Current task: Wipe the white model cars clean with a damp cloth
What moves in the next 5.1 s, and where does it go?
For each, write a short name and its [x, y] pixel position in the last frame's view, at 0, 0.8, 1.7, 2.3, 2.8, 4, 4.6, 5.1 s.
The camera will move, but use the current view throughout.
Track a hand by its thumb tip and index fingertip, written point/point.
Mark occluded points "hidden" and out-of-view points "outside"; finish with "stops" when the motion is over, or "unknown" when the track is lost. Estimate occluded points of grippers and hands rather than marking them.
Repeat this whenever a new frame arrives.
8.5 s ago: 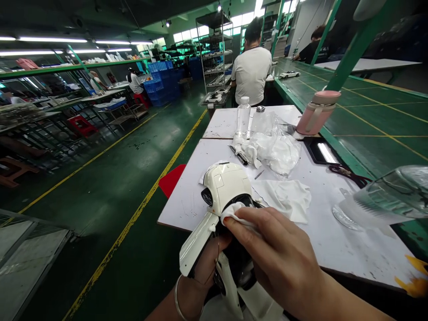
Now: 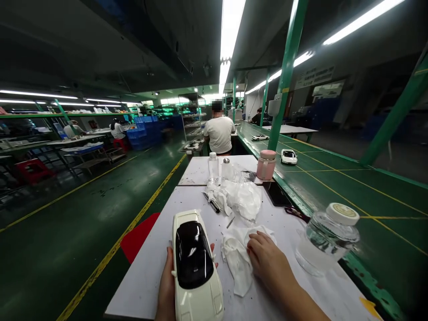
larger white cloth: [243, 253] [243, 261] [243, 261] [243, 261] [243, 261] [211, 292] [222, 276] [224, 293]
large clear plastic water bottle: [326, 241] [326, 241] [331, 268] [337, 238] [312, 251] stops
left hand: [178, 244]/[204, 234] [169, 255]/[196, 242] [168, 255]/[194, 240] [167, 254]/[195, 240] [169, 253]/[199, 241] [161, 255]/[196, 241] stops

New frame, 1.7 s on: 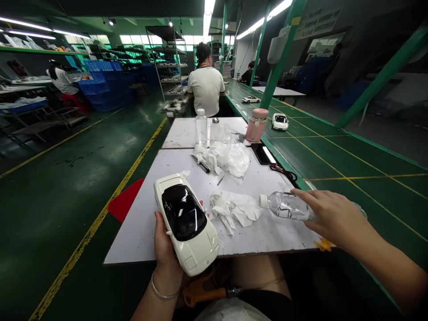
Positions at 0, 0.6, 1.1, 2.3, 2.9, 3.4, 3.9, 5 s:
larger white cloth: [235, 210] [235, 210] [235, 210] [206, 235] [215, 223] [216, 235] [215, 234] [223, 203]
large clear plastic water bottle: [304, 207] [314, 185] [306, 190] stops
right hand: [309, 215]/[292, 192] [297, 195]/[309, 177] [269, 200]/[268, 183] [201, 271]/[191, 275] [224, 242]/[212, 249] [223, 251]/[216, 262] [222, 251]/[215, 260] [229, 207]/[220, 202]

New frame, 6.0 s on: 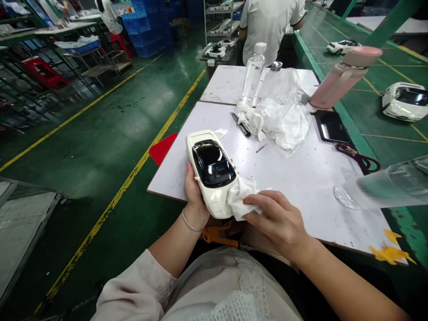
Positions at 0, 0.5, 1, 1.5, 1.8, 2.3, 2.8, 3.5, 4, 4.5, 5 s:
white model car with black roof: [215, 172] [216, 174] [217, 177] [221, 184] [223, 182] [220, 185] [231, 197] [240, 189] [253, 201] [232, 199] [208, 182]
larger white cloth: [242, 196] [249, 188] [220, 165] [209, 158] [242, 152] [296, 176] [310, 183] stops
left hand: [189, 161]/[223, 153] [192, 159]/[224, 154] [195, 161]/[215, 153] [200, 166]/[213, 155] [196, 165]/[219, 159] [193, 163]/[230, 157] [209, 168]/[246, 167] [212, 169]/[230, 165] [224, 167]/[240, 169] unknown
right hand: [249, 212]/[244, 216] [269, 202]/[248, 191] [232, 177]/[215, 166] [222, 172]/[202, 164] [257, 167]/[237, 154] [285, 176]/[291, 169] [261, 194]/[261, 198] [246, 212]/[245, 216] [262, 234]/[262, 226] [304, 166]/[281, 159] [328, 213]/[347, 194]

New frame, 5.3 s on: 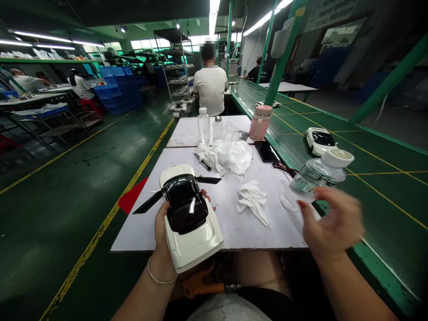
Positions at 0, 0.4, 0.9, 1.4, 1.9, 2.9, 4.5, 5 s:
white model car with black roof: [188, 216] [183, 218] [183, 222] [184, 229] [177, 233] [187, 236] hidden hidden
larger white cloth: [252, 200] [252, 196] [246, 211] [246, 211] [246, 211] [242, 211] [181, 212] [155, 230]
large clear plastic water bottle: [314, 179] [314, 179] [314, 179] [307, 183] [341, 226] [301, 190] stops
left hand: [177, 198]/[200, 189] [173, 203]/[194, 194] [171, 205]/[195, 197] [167, 208]/[195, 200] [159, 211]/[187, 202] [169, 210]/[200, 204] unknown
right hand: [291, 199]/[313, 185] [258, 180]/[257, 183] [290, 190]/[294, 182] [291, 193]/[306, 170] [333, 230]/[303, 203] [254, 205]/[250, 201] [195, 204]/[187, 212] [177, 217]/[165, 227]

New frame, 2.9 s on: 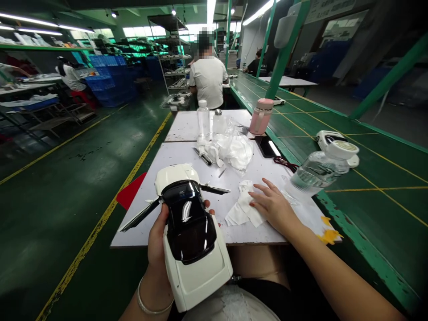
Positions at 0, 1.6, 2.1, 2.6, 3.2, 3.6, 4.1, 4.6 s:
white model car with black roof: [190, 232] hidden hidden [208, 233] [193, 229] [199, 228] [183, 222] [177, 229]
larger white cloth: [245, 206] [186, 207] [164, 228] [258, 174] [216, 229] [193, 235] [245, 214] [242, 208]
right hand: [256, 200]/[252, 196] [200, 200]/[192, 207] [184, 214]/[172, 224] [254, 157]/[262, 151] [227, 228]/[207, 226] [212, 245]/[192, 237] [242, 207]/[233, 197] [221, 259]/[215, 253]

